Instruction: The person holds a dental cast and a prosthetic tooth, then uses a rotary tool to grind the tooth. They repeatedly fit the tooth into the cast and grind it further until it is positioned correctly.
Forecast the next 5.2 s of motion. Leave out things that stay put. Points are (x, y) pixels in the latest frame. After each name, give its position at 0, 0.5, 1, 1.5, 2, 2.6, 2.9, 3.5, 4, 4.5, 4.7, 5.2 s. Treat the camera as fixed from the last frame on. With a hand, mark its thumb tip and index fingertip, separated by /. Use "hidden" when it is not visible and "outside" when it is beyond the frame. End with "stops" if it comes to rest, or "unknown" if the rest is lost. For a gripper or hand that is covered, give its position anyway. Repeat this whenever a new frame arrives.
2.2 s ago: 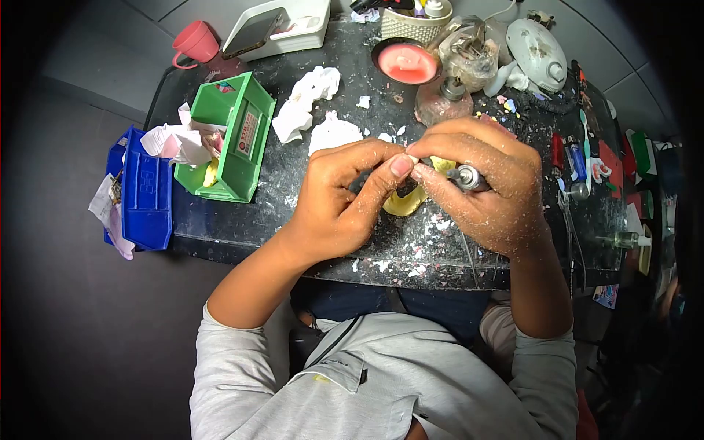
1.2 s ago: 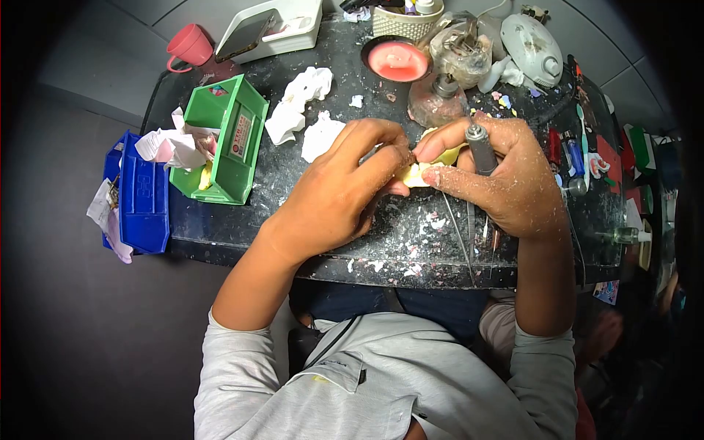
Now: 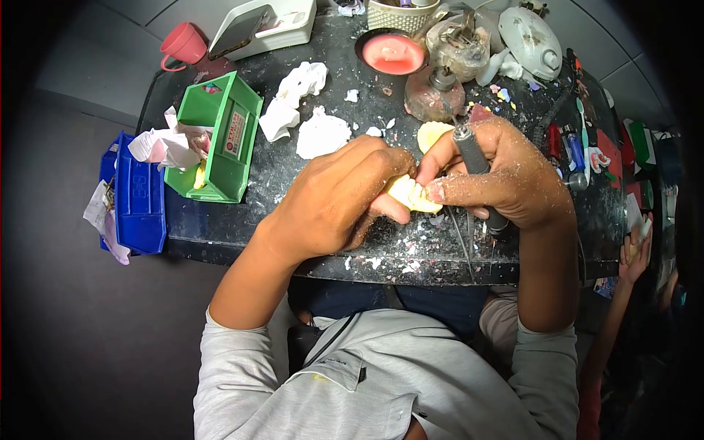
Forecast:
small white prosthetic tooth: (420, 191) (424, 189) (419, 193) (420, 196) (422, 199) (421, 200) (425, 204) (427, 211) (426, 205) (424, 201) (424, 203) (418, 200)
gray rotary handpiece: (474, 157) (479, 156) (481, 183) (484, 184) (496, 180) (492, 170) (493, 168) (491, 167) (482, 169) stops
left hand: (414, 222)/(400, 166) (398, 206)/(406, 162) (399, 212)/(391, 198) (407, 224)/(398, 201) (410, 232)/(396, 173) (402, 215)/(391, 165) (404, 216)/(395, 167) (404, 211)/(403, 172) (399, 217)/(398, 171) (400, 222)/(399, 169) (400, 226)/(399, 172) (401, 229)/(396, 166)
right hand: (430, 191)/(424, 185) (437, 196)/(433, 180) (435, 200)/(432, 178) (434, 198)/(432, 180) (444, 208)/(436, 191) (437, 206)/(434, 189) (439, 209)/(433, 189) (444, 210)/(436, 195) (450, 207)/(444, 189) (443, 211)/(438, 195) (441, 213)/(435, 196) (439, 201)/(438, 188)

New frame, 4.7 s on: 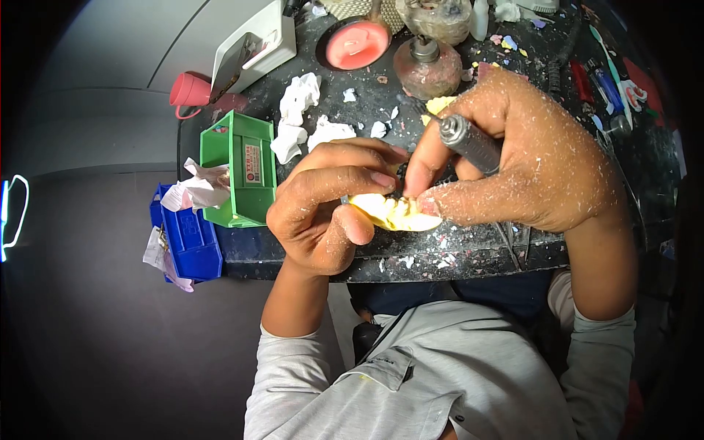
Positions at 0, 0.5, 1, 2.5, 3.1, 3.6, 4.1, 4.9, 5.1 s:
yellow horseshoe-shaped dental cast: (394, 213) (388, 207) (417, 170) (381, 200) (381, 200) hidden hidden hidden hidden
small white prosthetic tooth: (412, 205) (410, 201) (421, 121) (374, 148) (378, 154) (380, 157) stops
gray rotary handpiece: (471, 144) (474, 139) (493, 85) (435, 151) (424, 154) (425, 158) stops
left hand: (369, 243)/(374, 178) (373, 245)/(370, 172) (412, 196)/(395, 167) (367, 161)/(369, 134) (367, 165)/(371, 140) (368, 171)/(373, 143) (377, 179)/(374, 155) stops
right hand: (431, 213)/(427, 193) (431, 198)/(433, 180) (430, 132)/(425, 116) (369, 190)/(428, 164) (363, 190)/(418, 167) (365, 192)/(410, 169) (366, 198)/(416, 180) (368, 195)/(426, 182) (368, 193)/(427, 182)

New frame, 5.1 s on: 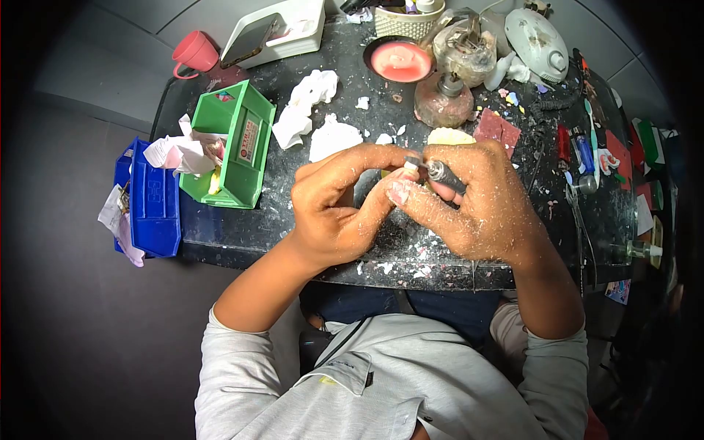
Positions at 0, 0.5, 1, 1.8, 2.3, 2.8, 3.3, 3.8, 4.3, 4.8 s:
left hand: (405, 183)/(405, 159) (404, 183)/(405, 162) (400, 177)/(403, 156) (398, 178)/(401, 153) (397, 178)/(401, 152) (398, 178)/(404, 154) (394, 181)/(405, 159) (387, 177)/(398, 154) stops
right hand: (393, 191)/(435, 195) (393, 193)/(438, 195) (391, 193)/(429, 193) (398, 199)/(426, 198) (395, 198)/(427, 200) (392, 200)/(435, 201) (405, 199)/(419, 190) (400, 196)/(423, 194) (389, 198)/(432, 205) (388, 196)/(433, 203)

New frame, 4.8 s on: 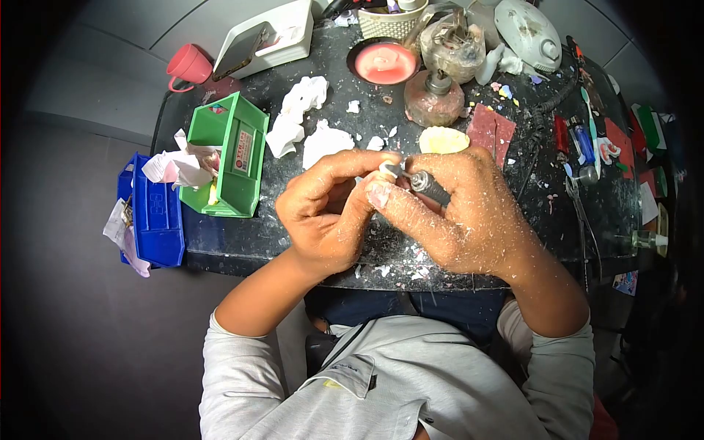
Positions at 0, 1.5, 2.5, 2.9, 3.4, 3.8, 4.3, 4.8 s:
yellow horseshoe-shaped dental cast: hidden (387, 202) (404, 170) (402, 174) (408, 185) (410, 193) (408, 201) (401, 201)
small white prosthetic tooth: (387, 169) (380, 161) (422, 144) (415, 167) (419, 177) (422, 186) (421, 195) hidden
gray rotary handpiece: (429, 186) (463, 170) (485, 142) (472, 149) (481, 154) (483, 148) (488, 150) (494, 152)
left hand: (374, 183)/(382, 158) (374, 175)/(385, 152) (389, 183)/(393, 151) (381, 186)/(395, 159) (376, 184)/(399, 156) (390, 197)/(407, 164) (406, 213)/(404, 169) (401, 213)/(411, 177)
right hand: (373, 201)/(423, 204) (395, 197)/(408, 166) (433, 150)/(428, 138) (421, 173)/(427, 157) (433, 181)/(436, 170) (433, 188)/(429, 178) (434, 200)/(425, 159) (434, 199)/(429, 154)

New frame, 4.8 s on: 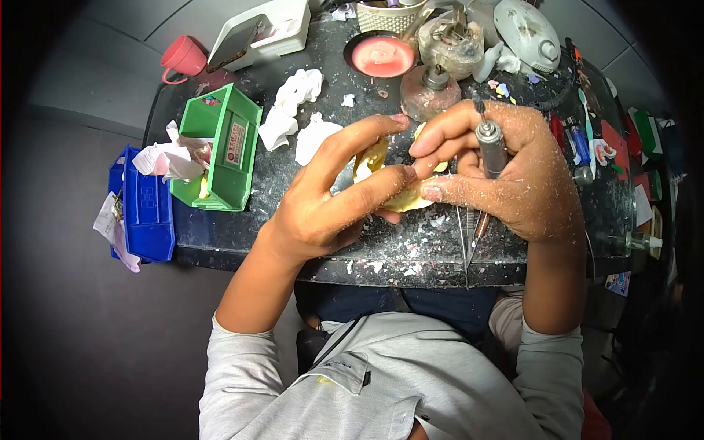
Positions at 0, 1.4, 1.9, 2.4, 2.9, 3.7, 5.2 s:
yellow horseshoe-shaped dental cast: (396, 196) (404, 202) (407, 193) (410, 182) stops
small white prosthetic tooth: hidden (419, 199) (428, 171) (398, 148) (386, 145) (386, 156) (386, 157)
gray rotary handpiece: (492, 148) (482, 147) (497, 131) (483, 152) (475, 177) (425, 168) (423, 165)
left hand: (395, 208)/(407, 171) (403, 205)/(396, 162) (399, 202)/(400, 168) (396, 176)/(400, 138) (379, 161)/(386, 144) (378, 169)/(382, 152) (379, 166)/(388, 150)
right hand: (430, 194)/(426, 148) (429, 209)/(422, 156) (436, 178)/(433, 128) (414, 151)/(423, 117) (406, 161)/(412, 140) (370, 192)/(418, 178) (374, 182)/(414, 171)

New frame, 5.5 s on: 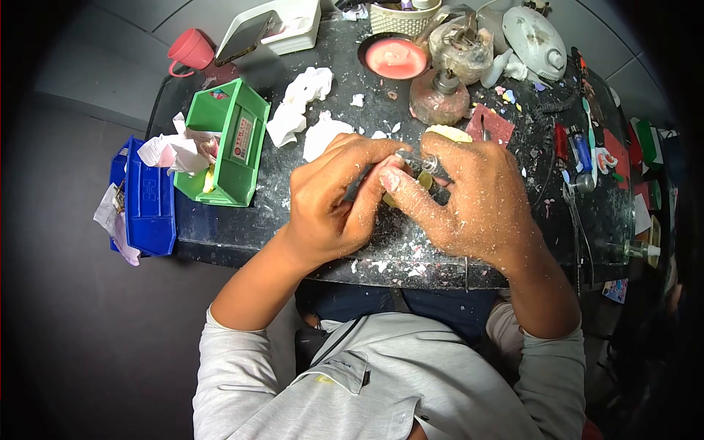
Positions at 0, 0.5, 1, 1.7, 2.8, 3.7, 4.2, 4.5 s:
yellow horseshoe-shaped dental cast: (421, 183) (421, 183) (421, 183) (421, 183) (412, 168) (413, 185) stops
small white prosthetic tooth: (398, 156) (400, 154) (399, 153) (403, 155) (421, 161) (422, 181) (421, 184) (424, 188)
gray rotary handpiece: (435, 167) (439, 165) (434, 165) (468, 162) (478, 150) (476, 158) (473, 160) (472, 154)
left hand: (389, 165)/(397, 151) (391, 167)/(398, 152) (388, 167)/(399, 150) (390, 161)/(401, 149) (377, 175)/(403, 146) (408, 185)/(411, 159) (409, 187)/(413, 162) (406, 187)/(410, 165)
right hand: (388, 182)/(430, 176) (386, 181)/(431, 176) (385, 181)/(427, 173) (402, 165)/(417, 145) (429, 160)/(441, 154) (431, 188)/(436, 178) (431, 192)/(436, 181) (432, 196)/(435, 184)

